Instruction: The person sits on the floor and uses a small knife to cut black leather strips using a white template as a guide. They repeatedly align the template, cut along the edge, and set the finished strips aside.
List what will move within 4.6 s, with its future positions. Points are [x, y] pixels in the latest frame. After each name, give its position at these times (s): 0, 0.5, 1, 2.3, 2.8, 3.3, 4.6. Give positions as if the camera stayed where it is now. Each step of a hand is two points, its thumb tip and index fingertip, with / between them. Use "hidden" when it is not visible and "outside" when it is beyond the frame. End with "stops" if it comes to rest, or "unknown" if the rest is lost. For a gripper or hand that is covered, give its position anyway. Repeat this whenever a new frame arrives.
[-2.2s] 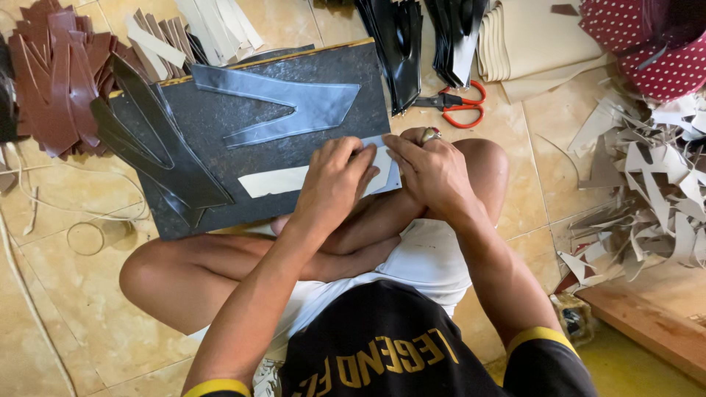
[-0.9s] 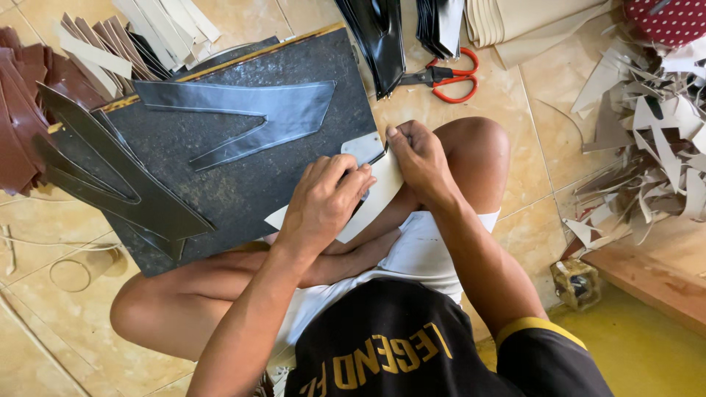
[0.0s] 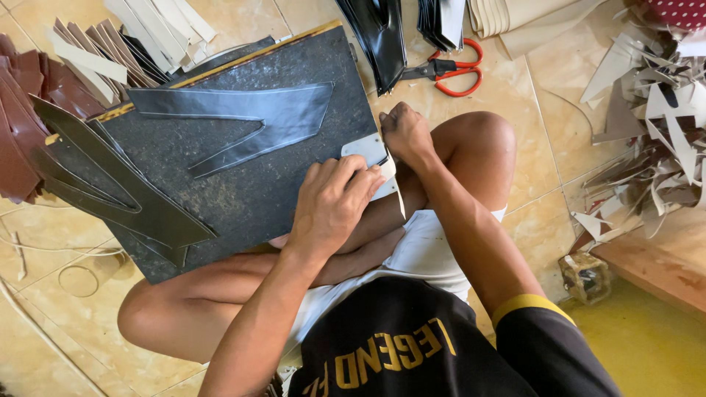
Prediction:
V-shaped black leather piece with white backing: [388, 171] [387, 168] [534, 62] [271, 190] [276, 197] [302, 202] [376, 134]
left hand: [383, 181]/[373, 178] [390, 181]/[377, 185] [384, 197]/[387, 169] [364, 193]/[362, 178] [362, 193]/[367, 189] [381, 195]/[378, 182] [406, 192]/[404, 182]
right hand: [382, 115]/[392, 123] [386, 109]/[398, 108] [596, 31]/[590, 28] [392, 174]/[382, 168] [405, 174]/[394, 152] [393, 144]/[394, 156] [396, 113]/[399, 127]

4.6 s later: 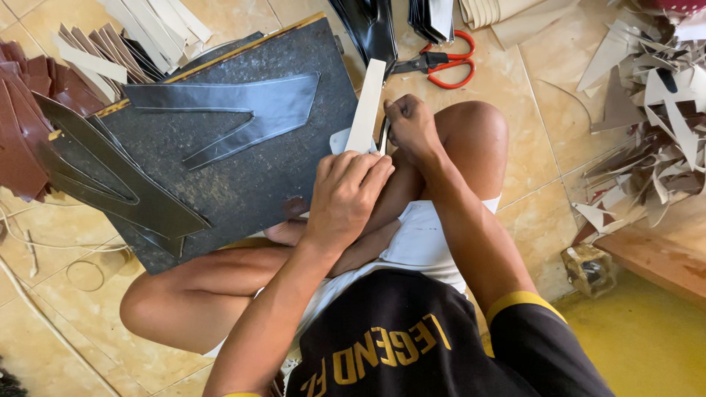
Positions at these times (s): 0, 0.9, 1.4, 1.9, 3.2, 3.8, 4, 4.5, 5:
V-shaped black leather piece with white backing: [365, 119] [358, 174] [365, 185] [371, 161] [334, 167] [343, 135] [354, 137] [366, 121] [377, 119]
V-shaped black leather piece with white backing: [259, 106] [259, 106] [259, 106] [258, 127] [142, 182] stops
left hand: [391, 173]/[388, 162] [359, 181]/[345, 152] [352, 163]/[357, 139] [361, 187]/[343, 154] [283, 204]/[274, 192] [346, 175]/[340, 161] [338, 176]/[338, 170] [365, 166]/[359, 157] [367, 176]/[364, 170]
right hand: [387, 101]/[391, 115] [369, 168]/[362, 146] [387, 170]/[376, 147] [389, 141]/[377, 121] [358, 143]/[356, 119] [364, 163]/[349, 151] [381, 175]/[351, 158] [374, 138]/[368, 134] [377, 129]/[378, 142]

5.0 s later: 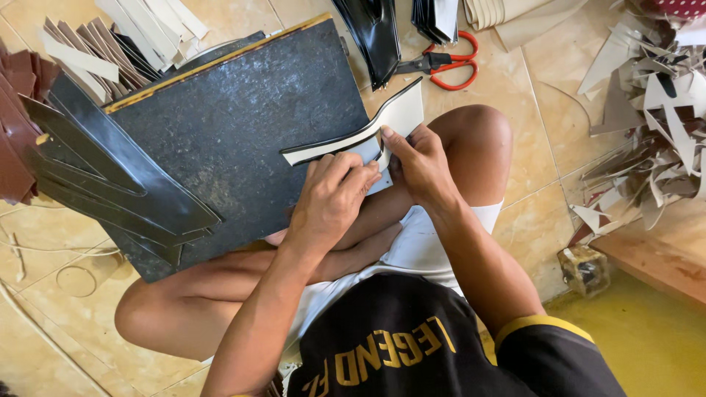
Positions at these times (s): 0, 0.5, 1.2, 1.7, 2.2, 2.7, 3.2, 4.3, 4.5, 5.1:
V-shaped black leather piece with white backing: [388, 119] [388, 109] [504, 50] [282, 203] [258, 203] [256, 205] [370, 176] [384, 166] [391, 160] [430, 153]
left hand: [378, 179]/[375, 172] [380, 181]/[380, 170] [362, 185]/[348, 147] [268, 188]/[207, 164] [352, 173]/[350, 157] [346, 177]/[353, 172] [368, 171]/[363, 163] [377, 174]/[366, 176] [384, 177]/[383, 161] [391, 193]/[370, 137]
right hand: [387, 129]/[387, 142] [380, 114]/[381, 123] [495, 67]/[489, 55] [373, 163]/[374, 149] [376, 163]/[366, 155] [392, 167]/[376, 149] [381, 123]/[381, 138] [370, 102]/[382, 108] [376, 95]/[387, 99] [559, 44]/[524, 51]

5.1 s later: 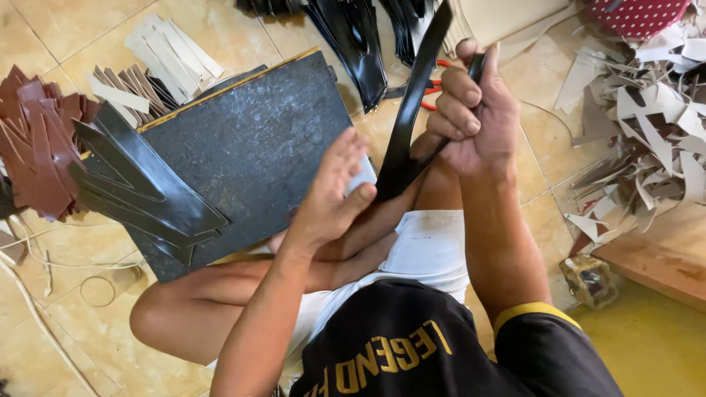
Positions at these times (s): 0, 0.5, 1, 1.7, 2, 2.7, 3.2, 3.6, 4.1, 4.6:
V-shaped black leather piece with white backing: [406, 149] [353, 158] [341, 57] stops
V-shaped black leather piece with white backing: [168, 193] [168, 193] [157, 189] [212, 183] [326, 126] [340, 177] [346, 179] [350, 188] [363, 185] [367, 171]
left hand: [372, 182]/[352, 135] [371, 182]/[335, 131] [197, 194]/[120, 200] [195, 190]/[142, 163] [274, 179]/[202, 163] [339, 168]/[333, 152] [332, 172]/[334, 165] [349, 164]/[344, 157] stops
right hand: [501, 50]/[471, 55] [376, 185]/[376, 164] [383, 111]/[396, 94] [388, 143]/[387, 127] [351, 180]/[335, 168] [354, 158]/[345, 147] [368, 166]/[349, 152] [360, 133]/[367, 142] [366, 130]/[368, 140] [363, 129]/[374, 139]

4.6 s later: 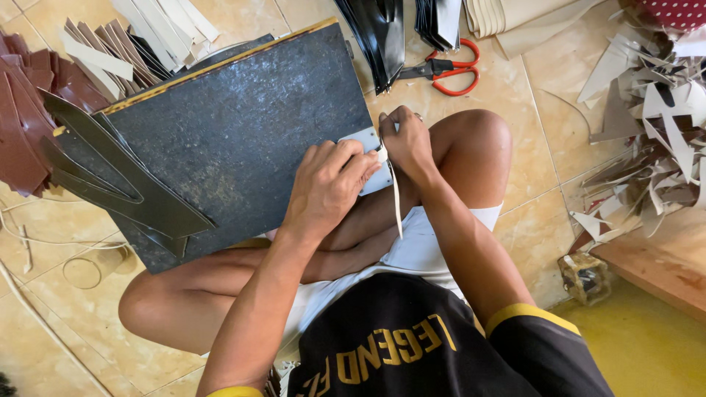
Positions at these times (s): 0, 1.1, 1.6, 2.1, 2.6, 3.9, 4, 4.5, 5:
V-shaped black leather piece with white backing: [386, 165] [539, 93] [307, 172] [280, 178] [279, 175] [355, 122] [355, 124] [362, 129] [375, 120]
left hand: [380, 168]/[373, 161] [432, 207]/[428, 170] [293, 200]/[279, 158] [361, 183]/[359, 163] [355, 180]/[360, 172] [377, 177]/[369, 166] [376, 181]/[371, 168] [381, 185]/[378, 172] [402, 170]/[396, 158]
right hand: [382, 116]/[392, 127] [604, 112]/[582, 106] [401, 172]/[396, 155] [382, 169]/[376, 157] [405, 178]/[376, 165] [388, 124]/[389, 136] [389, 126]/[391, 137] [385, 123]/[392, 135] [413, 104]/[409, 115]

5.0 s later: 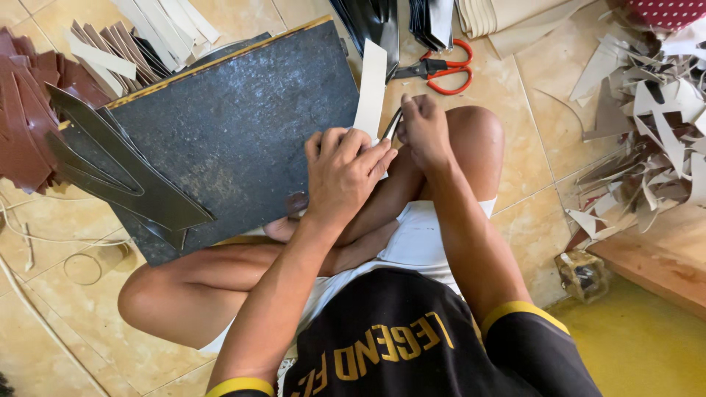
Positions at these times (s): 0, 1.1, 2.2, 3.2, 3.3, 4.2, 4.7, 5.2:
V-shaped black leather piece with white backing: [370, 110] [360, 172] [363, 157] [396, 119] [397, 115] [484, 58] [280, 184] [255, 185]
left hand: [394, 155]/[389, 144] [348, 166]/[351, 142] [353, 181]/[348, 173] [377, 174]/[372, 164] [377, 174]/[372, 164] [375, 171]/[366, 135] [254, 167]/[202, 134] [351, 168]/[348, 149]
right hand: [406, 97]/[404, 109] [387, 176]/[365, 157] [387, 180]/[364, 163] [387, 127]/[385, 142] [386, 124]/[385, 143] [467, 73]/[467, 63] [379, 154]/[383, 141] [376, 151]/[367, 140]

